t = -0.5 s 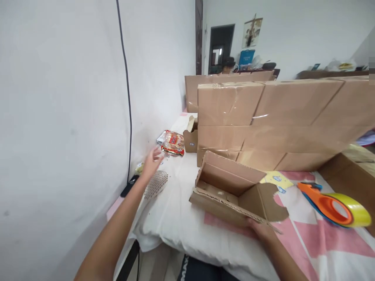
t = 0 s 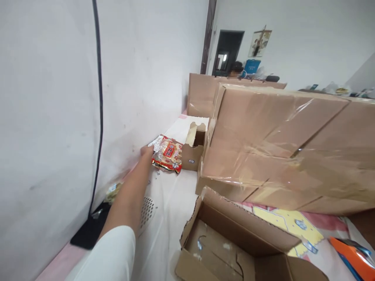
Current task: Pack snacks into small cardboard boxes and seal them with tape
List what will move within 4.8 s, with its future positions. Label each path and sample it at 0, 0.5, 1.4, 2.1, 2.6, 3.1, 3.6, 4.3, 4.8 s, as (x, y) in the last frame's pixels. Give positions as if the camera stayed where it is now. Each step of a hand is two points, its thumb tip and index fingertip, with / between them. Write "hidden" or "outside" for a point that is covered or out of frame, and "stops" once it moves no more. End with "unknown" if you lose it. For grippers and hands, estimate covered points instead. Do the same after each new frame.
small cardboard box with notched end flaps: hidden (237, 262) (215, 228) stops
white Super Meal snack packets: (146, 154) (144, 151) outside outside outside stops
orange and blue tape dispenser with yellow roll: (359, 259) (359, 259) (359, 259) outside outside outside outside outside outside

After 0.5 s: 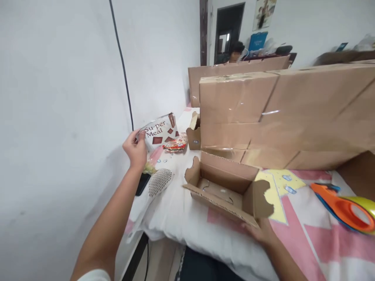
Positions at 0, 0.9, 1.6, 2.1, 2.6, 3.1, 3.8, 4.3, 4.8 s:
small cardboard box with notched end flaps: (226, 192) (212, 176) stops
white Super Meal snack packets: (160, 131) (266, 259) (278, 217) (273, 211) stops
orange and blue tape dispenser with yellow roll: (347, 209) (347, 209) (328, 218) (321, 227) (326, 235) (335, 237) (351, 242) outside outside
left hand: (142, 131)/(142, 129) (245, 251)/(242, 243) (275, 211)/(259, 192) (319, 232)/(318, 237) (334, 260)/(337, 268) (343, 273)/(346, 276) outside outside outside
right hand: (238, 216)/(238, 197) (358, 234)/outside outside (352, 229)/outside outside/(348, 238) outside/(361, 240) outside outside unknown

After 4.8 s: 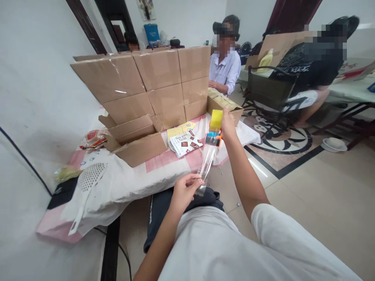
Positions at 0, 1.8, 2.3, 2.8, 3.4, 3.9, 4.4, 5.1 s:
orange and blue tape dispenser with yellow roll: (214, 128) (200, 131) (191, 138) (202, 142) (216, 146) (210, 138) (219, 144) (232, 153)
left hand: (202, 182)/(202, 180) (194, 162)/(193, 169) (187, 160)/(187, 167) (195, 164)/(196, 172) (198, 163)/(195, 171) (190, 169)/(185, 178) (193, 168)/(192, 174) (206, 177)/(206, 182)
right hand: (227, 102)/(221, 111) (203, 108)/(200, 116) (192, 120)/(193, 125) unknown

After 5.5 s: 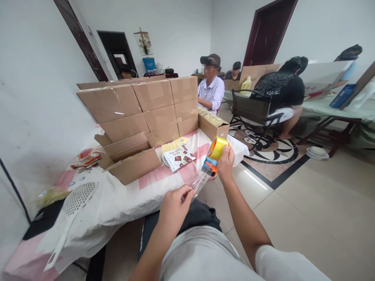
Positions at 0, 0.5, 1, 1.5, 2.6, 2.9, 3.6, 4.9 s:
orange and blue tape dispenser with yellow roll: (214, 156) (203, 182) (200, 155) (198, 136) (193, 135) stops
strip of clear tape: hidden hidden (181, 173) (168, 167) (178, 167) (176, 166) (179, 162) (178, 153)
left hand: (194, 191)/(194, 199) (193, 186)/(192, 194) (177, 176)/(178, 179) (165, 169)/(165, 177) (180, 174)/(181, 173) (178, 177)/(177, 173) (179, 182)/(178, 182) (186, 161)/(184, 166)
right hand: (226, 144)/(221, 148) (211, 166)/(207, 168) unknown

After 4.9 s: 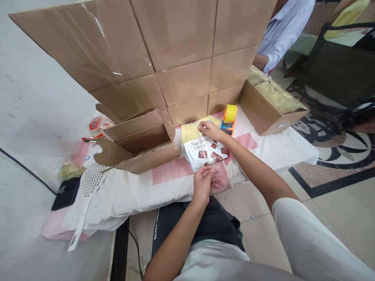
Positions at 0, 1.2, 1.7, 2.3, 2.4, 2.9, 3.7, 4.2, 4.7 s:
white Super Meal snack packets: (205, 151) (206, 150) (207, 147) (202, 143) (201, 141) (204, 143) (182, 147) (175, 157) (167, 157)
strip of clear tape: (204, 148) (202, 140) (208, 135) (208, 125) (209, 125) (210, 124) (210, 127) (205, 137) (193, 153)
left hand: (216, 168)/(212, 170) (204, 162)/(200, 162) (205, 159)/(213, 153) (197, 149)/(204, 142) (197, 147)/(202, 138) (197, 152)/(206, 145) (186, 161)/(181, 151) (172, 171)/(167, 157) (168, 174)/(160, 158)
right hand: (198, 128)/(201, 131) (199, 120)/(203, 125) (205, 123)/(207, 125) (206, 123)/(208, 124) (206, 123)/(208, 124) (210, 124)/(212, 124) (213, 131)/(208, 121) (208, 144)/(205, 138) (200, 158)/(196, 150)

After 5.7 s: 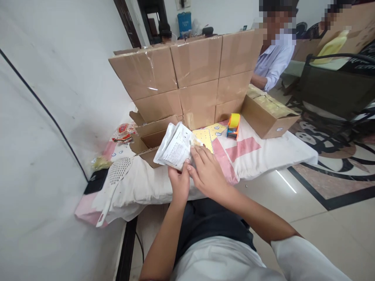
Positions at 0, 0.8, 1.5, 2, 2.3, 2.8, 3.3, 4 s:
small cardboard box with notched end flaps: (154, 139) (154, 139) (154, 139) (154, 139) (154, 139) (165, 145) stops
white Super Meal snack packets: (179, 148) (182, 156) (206, 153) (207, 158) (209, 157) (155, 132) (154, 148) hidden
left hand: (188, 158)/(181, 152) (180, 167)/(169, 156) (205, 157)/(199, 150) (211, 157)/(208, 157) (205, 154)/(208, 154) (161, 157)/(167, 149) (158, 163)/(165, 153) (147, 150)/(132, 145)
right hand: (188, 165)/(189, 147) (199, 164)/(199, 143) (204, 161)/(203, 153) (205, 168)/(205, 160) (210, 165)/(210, 164) (169, 133)/(166, 132) (163, 137)/(163, 139) (184, 131)/(180, 124)

